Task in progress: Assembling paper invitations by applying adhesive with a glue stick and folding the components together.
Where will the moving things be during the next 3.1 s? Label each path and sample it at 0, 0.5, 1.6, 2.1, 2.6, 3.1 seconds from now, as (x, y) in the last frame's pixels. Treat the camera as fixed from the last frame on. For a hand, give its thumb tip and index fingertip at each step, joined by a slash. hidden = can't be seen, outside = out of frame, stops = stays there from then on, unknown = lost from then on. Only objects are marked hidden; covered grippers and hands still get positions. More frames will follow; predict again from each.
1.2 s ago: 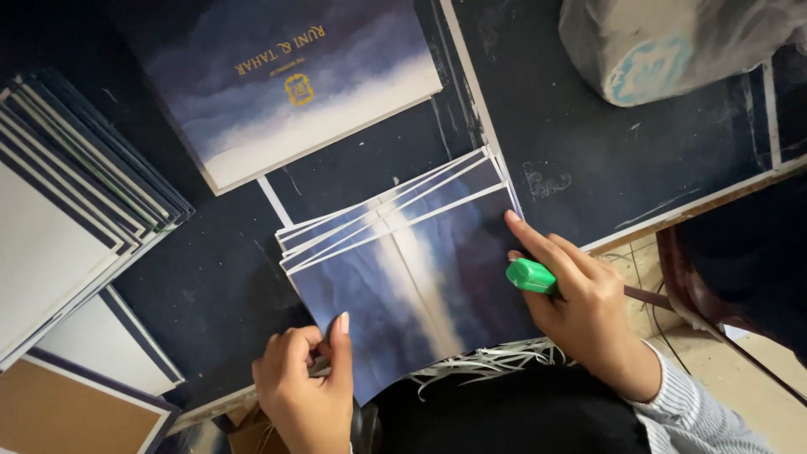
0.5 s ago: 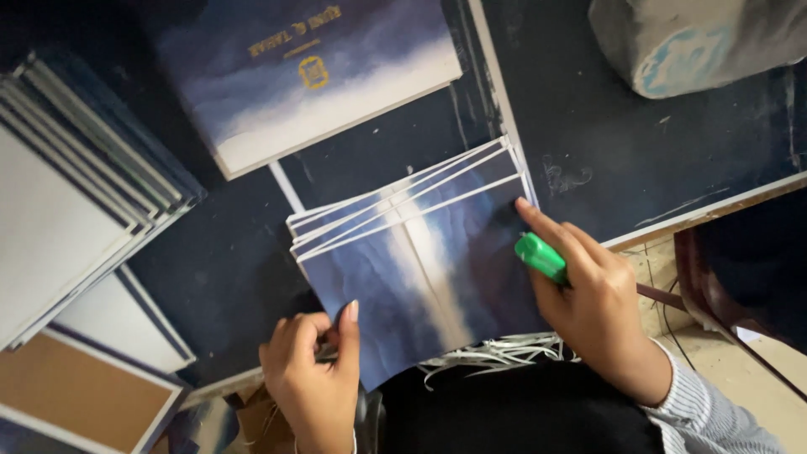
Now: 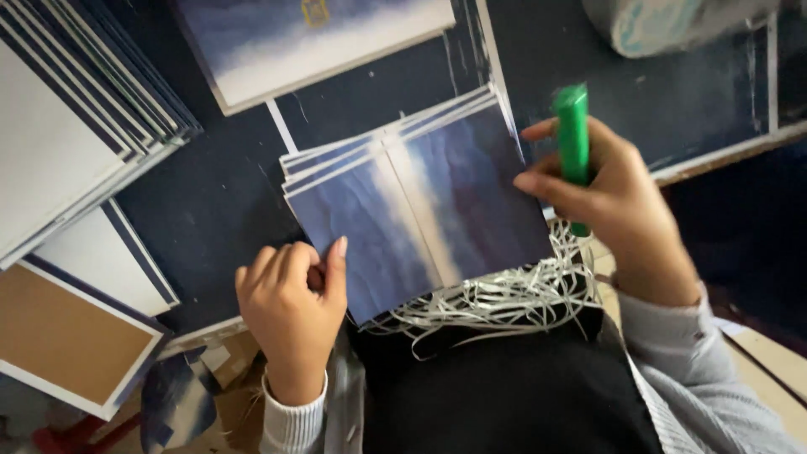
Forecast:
green stick-shaped tool: (574, 151) (582, 166) (330, 189) (451, 279) (776, 169) (486, 124)
blue gatefold invitation card: (416, 212) (422, 215) (400, 249) (396, 252) (433, 232) (398, 256)
left hand: (340, 238)/(315, 288) (338, 237)/(316, 286) (369, 318)/(317, 308) (422, 304)/(342, 231) (469, 280)/(452, 218) (342, 334)/(317, 365)
right hand: (518, 182)/(527, 142) (529, 206)/(566, 185) (307, 195)/(250, 203) (428, 301)/(447, 233) (718, 228)/(775, 162) (496, 155)/(496, 101)

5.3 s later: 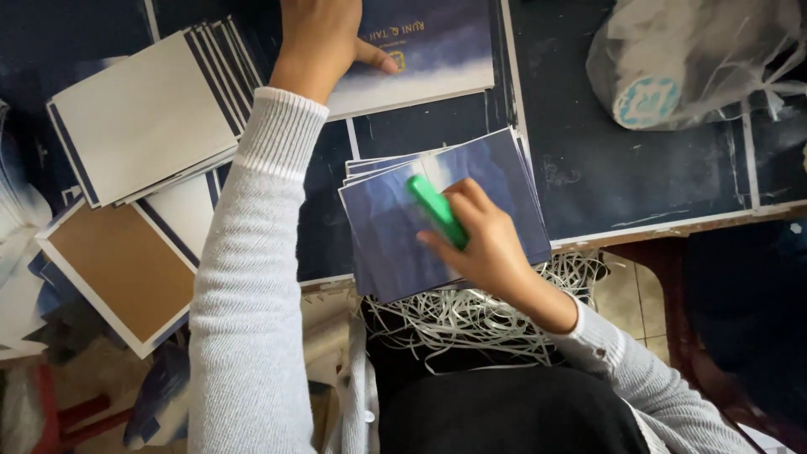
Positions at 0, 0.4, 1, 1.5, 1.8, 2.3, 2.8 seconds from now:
green stick-shaped tool: (438, 212) (653, 174) (543, 191) (593, 213) (479, 240) (412, 271) (577, 278)
navy invitation cover board with brown back: (393, 50) (409, 53) (426, 192) (437, 207) stops
white card with navy edges: (141, 119) (141, 119) (141, 119) (74, 131) (236, 112) (476, 142) (444, 266)
left hand: (393, 61)/outside (395, 87)/(382, 76) (309, 188)/(305, 176) (20, 184)/outside (230, 218)/(195, 183) (408, 243)/(397, 198) (413, 273)/(414, 258)
right hand: (421, 232)/(427, 200) (600, 173)/(605, 164) (513, 217)/(540, 169) (562, 216)/(591, 213) (457, 236)/(472, 223) (433, 256)/(429, 250) (492, 323)/(515, 295)

